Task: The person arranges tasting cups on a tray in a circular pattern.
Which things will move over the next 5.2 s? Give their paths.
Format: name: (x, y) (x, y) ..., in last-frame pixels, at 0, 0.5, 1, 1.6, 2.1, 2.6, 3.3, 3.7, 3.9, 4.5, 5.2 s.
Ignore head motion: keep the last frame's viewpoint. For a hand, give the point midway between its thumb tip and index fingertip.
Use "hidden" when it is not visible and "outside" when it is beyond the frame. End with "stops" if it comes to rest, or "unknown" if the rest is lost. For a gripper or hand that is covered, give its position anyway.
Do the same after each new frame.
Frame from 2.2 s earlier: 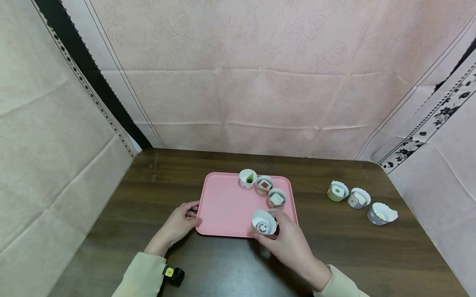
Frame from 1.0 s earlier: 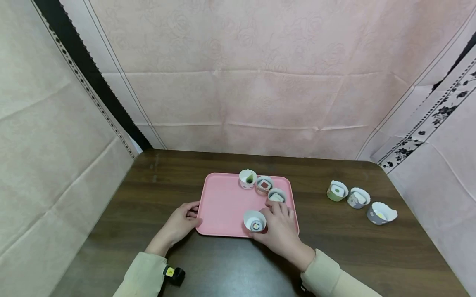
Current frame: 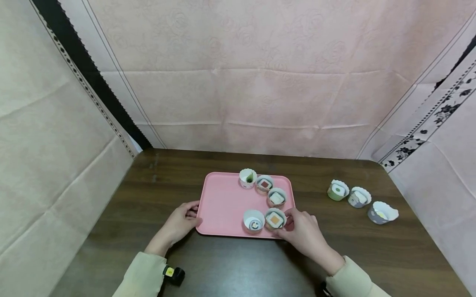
blue-gray paper cup with yellow-centered sushi: (382, 214) (382, 214) (382, 214) (382, 214) (383, 212) (383, 213) (383, 212) (385, 214) (387, 213) (372, 202) (319, 195)
right hand: (277, 226) (276, 224) (310, 206) (376, 198) (385, 205) (384, 210) (375, 216) (380, 215) (382, 213) (369, 202) (315, 194)

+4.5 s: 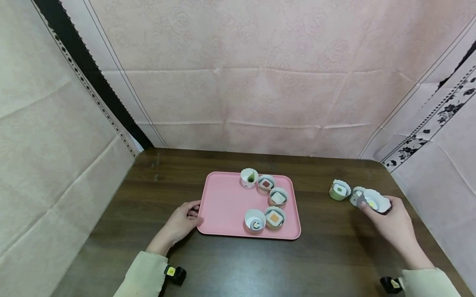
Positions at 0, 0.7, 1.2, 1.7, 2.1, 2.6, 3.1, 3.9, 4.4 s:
blue-gray paper cup with yellow-centered sushi: (374, 202) (321, 195) (280, 190) (254, 189) (247, 194) (235, 209) (234, 215) stops
right hand: (371, 202) (317, 194) (276, 190) (251, 188) (243, 195) (232, 210) (231, 216) (235, 211) (261, 199)

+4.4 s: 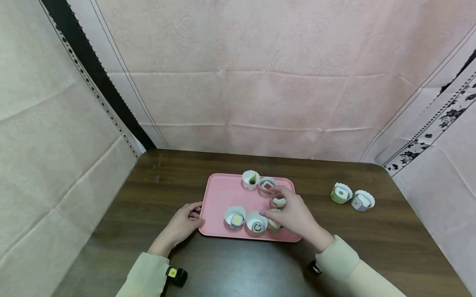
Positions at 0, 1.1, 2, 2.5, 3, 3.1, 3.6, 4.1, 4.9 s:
gray paper cup with white sushi: (363, 200) (363, 200) (365, 201) (365, 201) (365, 201) (365, 201) (370, 201) (368, 194) (336, 185)
right hand: (263, 201) (345, 189) (362, 194) unknown

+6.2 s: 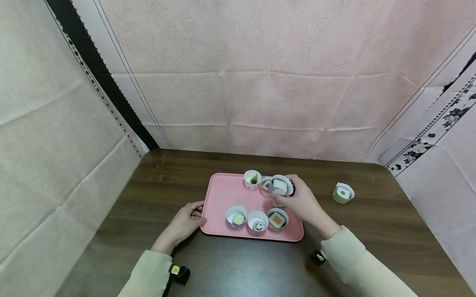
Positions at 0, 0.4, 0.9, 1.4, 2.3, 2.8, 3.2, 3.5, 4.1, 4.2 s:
gray paper cup with white sushi: (280, 186) (261, 190) (244, 191) (239, 193) (236, 197) (232, 199) stops
right hand: (275, 188) (255, 189) (240, 191) (237, 188) (234, 193) (228, 197) (227, 199) (227, 199) (246, 190) (253, 188)

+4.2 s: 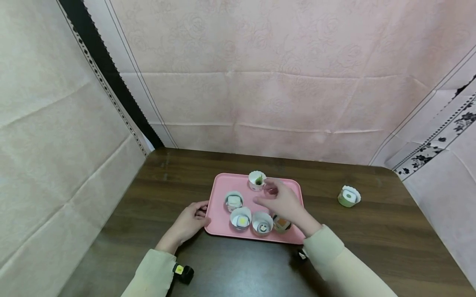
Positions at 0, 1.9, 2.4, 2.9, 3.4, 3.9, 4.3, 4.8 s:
green paper cup with green-centered sushi: (349, 196) (349, 196) (350, 196) (349, 196) (348, 197) (335, 187) (311, 181) (278, 182)
right hand: (257, 189) (349, 194) (342, 197) unknown

